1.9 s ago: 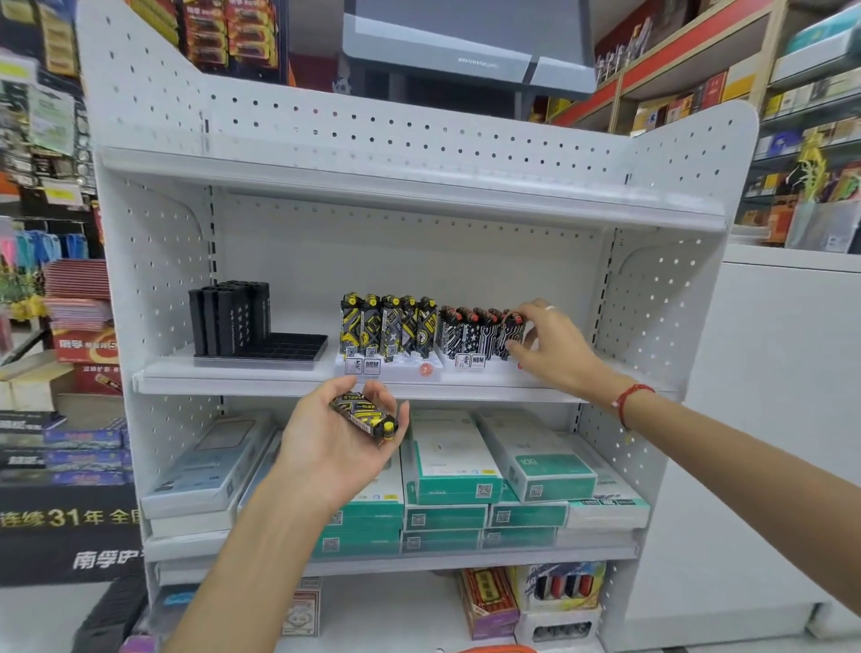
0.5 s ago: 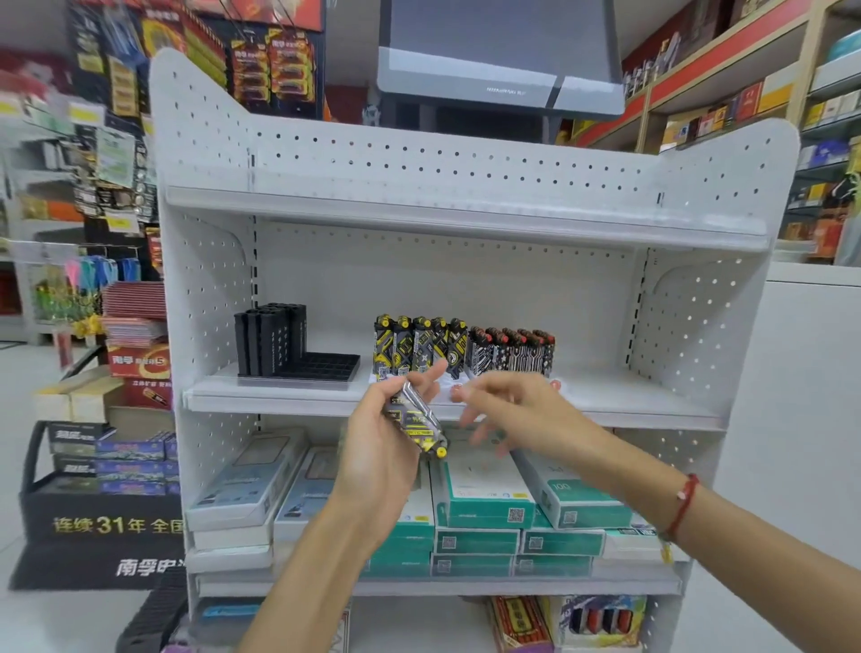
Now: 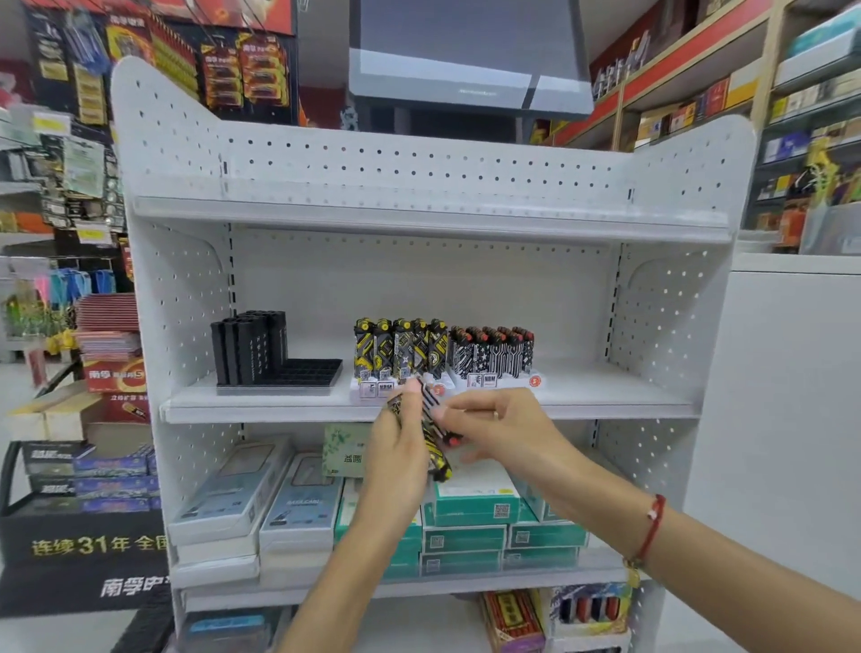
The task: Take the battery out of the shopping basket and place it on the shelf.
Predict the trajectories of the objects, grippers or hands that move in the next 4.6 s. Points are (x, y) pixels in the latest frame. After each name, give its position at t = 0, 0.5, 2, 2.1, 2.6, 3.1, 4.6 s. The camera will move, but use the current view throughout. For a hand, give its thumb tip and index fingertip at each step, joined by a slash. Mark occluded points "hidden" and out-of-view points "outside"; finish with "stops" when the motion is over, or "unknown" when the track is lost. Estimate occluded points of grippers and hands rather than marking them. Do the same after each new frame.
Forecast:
black-and-white lighter with red button: (437, 415) (547, 353) (490, 349) hidden hidden hidden hidden
yellow-and-black patterned lighter: (430, 448) (377, 428) (394, 390) (390, 381) (441, 340) (420, 349) (417, 353)
left hand: (408, 371)/(446, 387) (358, 401)/(371, 416) (381, 379)/(393, 379) (379, 377)/(398, 376) (386, 396)/(373, 361) (387, 407)/(386, 375) (392, 411)/(385, 362)
right hand: (431, 407)/(425, 407) (545, 342)/(552, 344) (480, 338)/(489, 326) (433, 368)/(438, 349) (435, 333)/(445, 306) (411, 340)/(406, 320) (431, 347)/(403, 311)

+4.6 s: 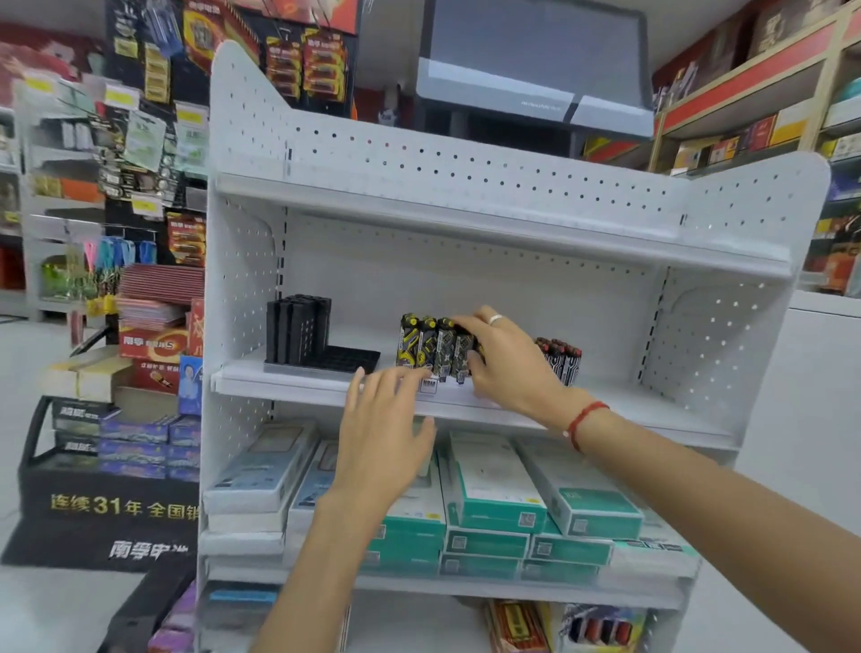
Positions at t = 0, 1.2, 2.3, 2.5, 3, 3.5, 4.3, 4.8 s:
yellow-and-black patterned lighter: hidden outside outside outside outside outside outside (404, 585)
black-and-white lighter with red button: hidden hidden outside outside hidden hidden outside (431, 642)
black lighter with white lettering: hidden outside outside outside outside outside outside (452, 583)
black lighter with white lettering: hidden outside outside outside outside outside outside (431, 582)
black lighter with white lettering: hidden outside outside outside outside outside outside (410, 563)
left hand: (435, 406)/(432, 358) outside outside outside outside outside outside (437, 548)/(448, 570)
right hand: (476, 348)/(451, 310) outside outside outside outside outside outside (432, 603)/(430, 577)

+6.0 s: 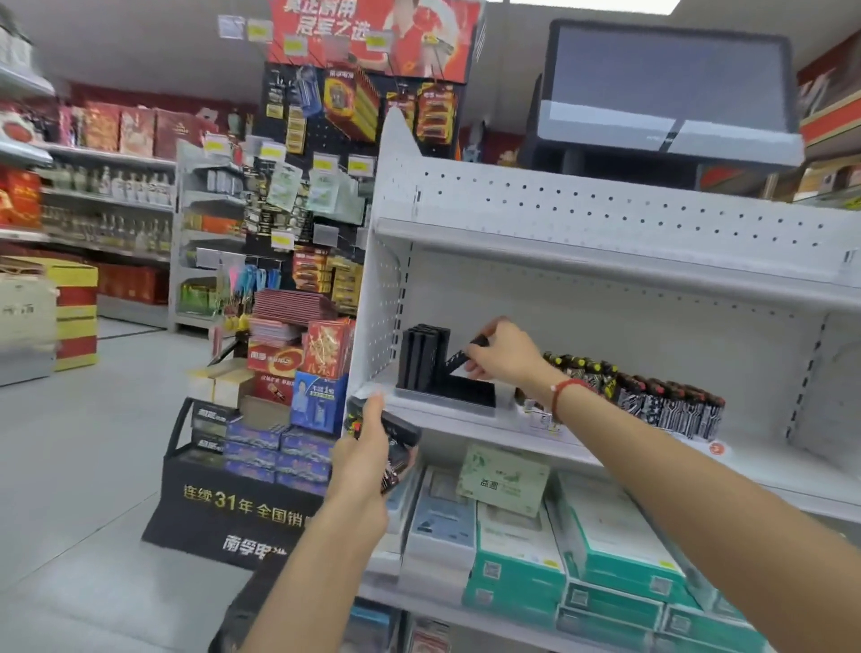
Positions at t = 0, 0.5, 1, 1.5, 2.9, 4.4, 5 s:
yellow-and-black patterned lighter: (355, 425) hidden hidden hidden hidden hidden (432, 446)
black-and-white lighter with red button: (391, 471) (378, 466) (383, 473) (403, 472) (380, 470) (405, 461) (431, 466)
black lighter with white lettering: (464, 354) (443, 352) (440, 358) (443, 357) hidden hidden hidden
black lighter with white lettering: (398, 429) (387, 423) (389, 429) (410, 434) (449, 359) hidden hidden
black lighter with white lettering: (393, 446) (389, 444) (392, 453) (413, 455) (387, 447) (411, 436) (422, 410)
left hand: (382, 373)/(386, 421) (374, 389)/(391, 413) (377, 392)/(394, 419) (403, 396)/(415, 425) (395, 417)/(392, 421) (417, 406)/(421, 408) (422, 403)/(445, 403)
right hand: (467, 347)/(477, 341) (437, 341)/(447, 327) (435, 350)/(440, 331) (438, 358)/(443, 330) (451, 336)/(463, 332) (452, 348)/(450, 324) (421, 417)/(423, 422)

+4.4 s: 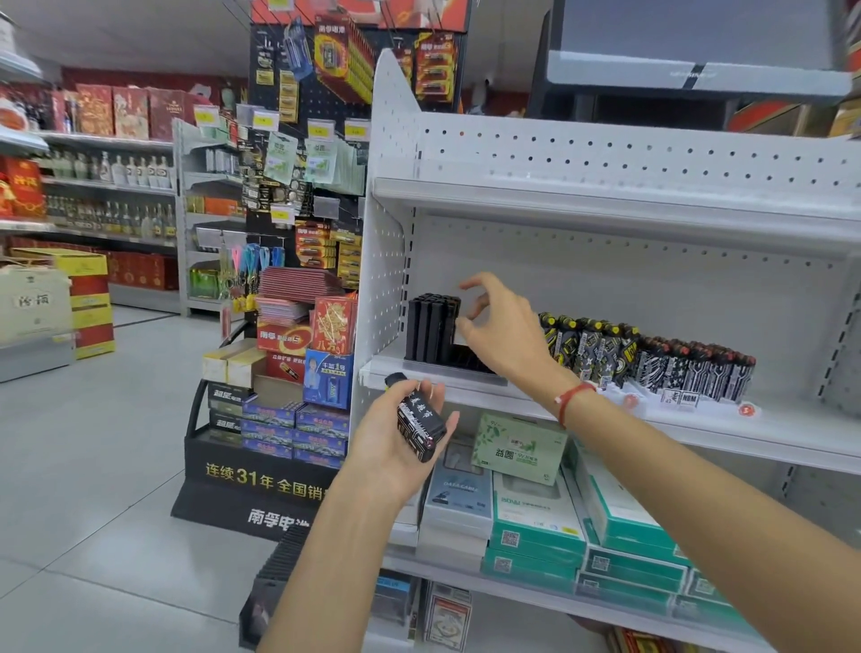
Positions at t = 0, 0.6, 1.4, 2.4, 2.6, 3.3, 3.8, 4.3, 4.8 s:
yellow-and-black patterned lighter: hidden (443, 419) (376, 408) (486, 392) (586, 391) (636, 357) (629, 363) stops
black-and-white lighter with red button: (416, 435) (443, 438) (383, 438) (496, 438) (511, 444) (511, 425) (535, 405) (543, 401) (655, 410)
black lighter with white lettering: (421, 409) (432, 382) (461, 325) hidden hidden hidden hidden hidden hidden
left hand: (427, 379)/(431, 380) (431, 375)/(456, 375) (381, 373)/(390, 373) (501, 360)/(526, 368) (509, 364)/(529, 386) (505, 391)/(514, 390) (526, 370)/(534, 369) (532, 369)/(534, 370) (653, 394)/(632, 379)
right hand: (461, 317)/(458, 292) (431, 389)/(433, 395) (442, 326)/(472, 303) (495, 408)/(486, 407) (579, 394)/(578, 387) (642, 346)/(631, 327) (627, 338)/(607, 333) (618, 344)/(625, 322) (658, 411)/(628, 391)

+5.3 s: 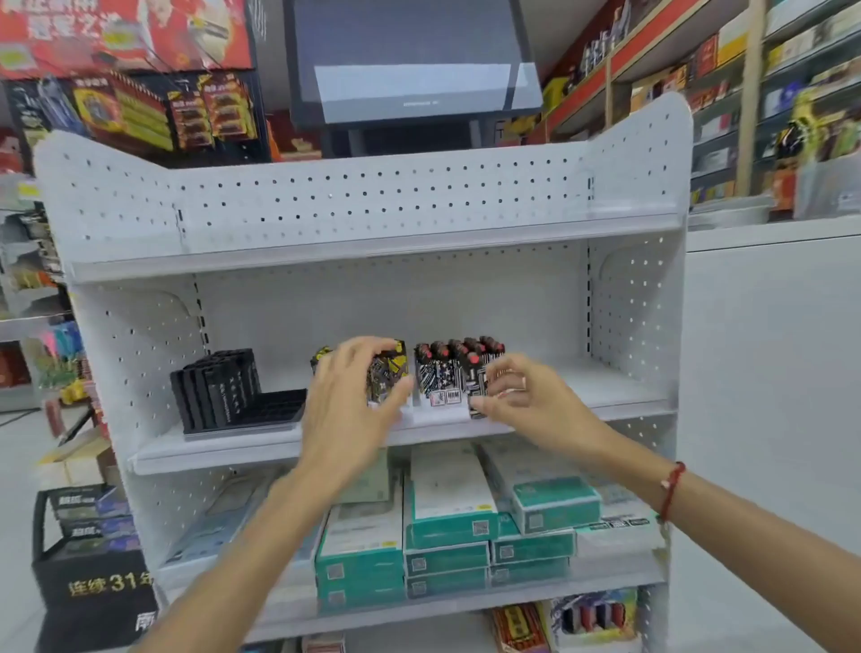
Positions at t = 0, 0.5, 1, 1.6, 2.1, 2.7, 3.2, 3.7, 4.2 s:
black-and-white lighter with red button: (475, 384) (429, 366) (425, 369) (422, 371) (413, 383) hidden hidden hidden hidden
left hand: (414, 374)/(401, 340) (388, 388)/(383, 335) (385, 379)/(379, 331) (362, 379)/(364, 332) (338, 463)/(348, 448) outside outside outside outside
right hand: (469, 398)/(476, 371) (421, 361)/(415, 347) (424, 359)/(411, 353) (416, 365)/(416, 353) (423, 465)/(409, 451) outside outside outside outside

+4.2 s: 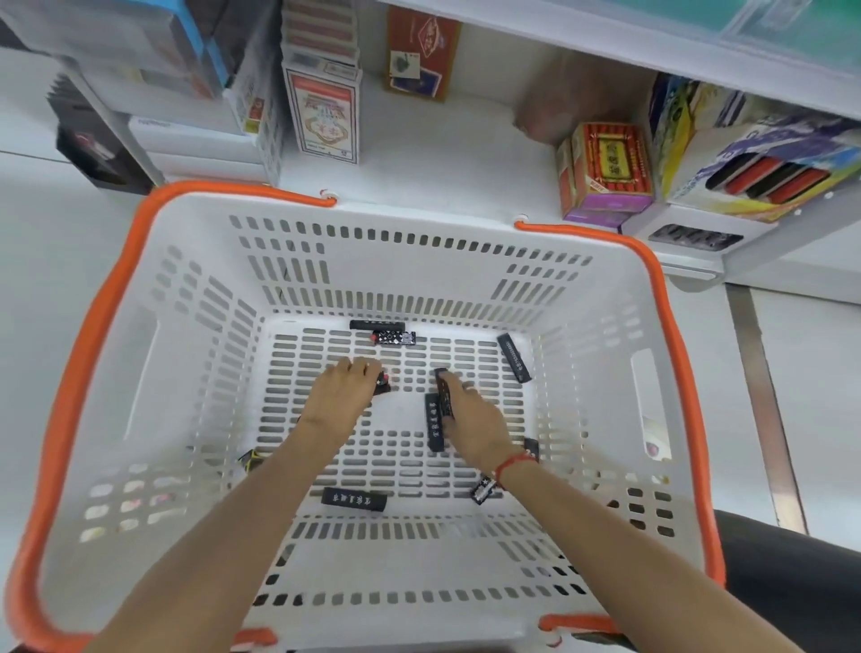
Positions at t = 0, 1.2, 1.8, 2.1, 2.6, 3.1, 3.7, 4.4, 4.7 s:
black lighter with white lettering: (444, 392) (556, 94) hidden hidden hidden hidden hidden hidden hidden
small bunch of black and patterned lighters: (381, 384) (503, 268) hidden hidden hidden hidden hidden hidden hidden
left hand: (349, 399)/(361, 368) (490, 169)/(522, 213) unknown
right hand: (452, 418)/(441, 371) (485, 110)/(484, 69) unknown

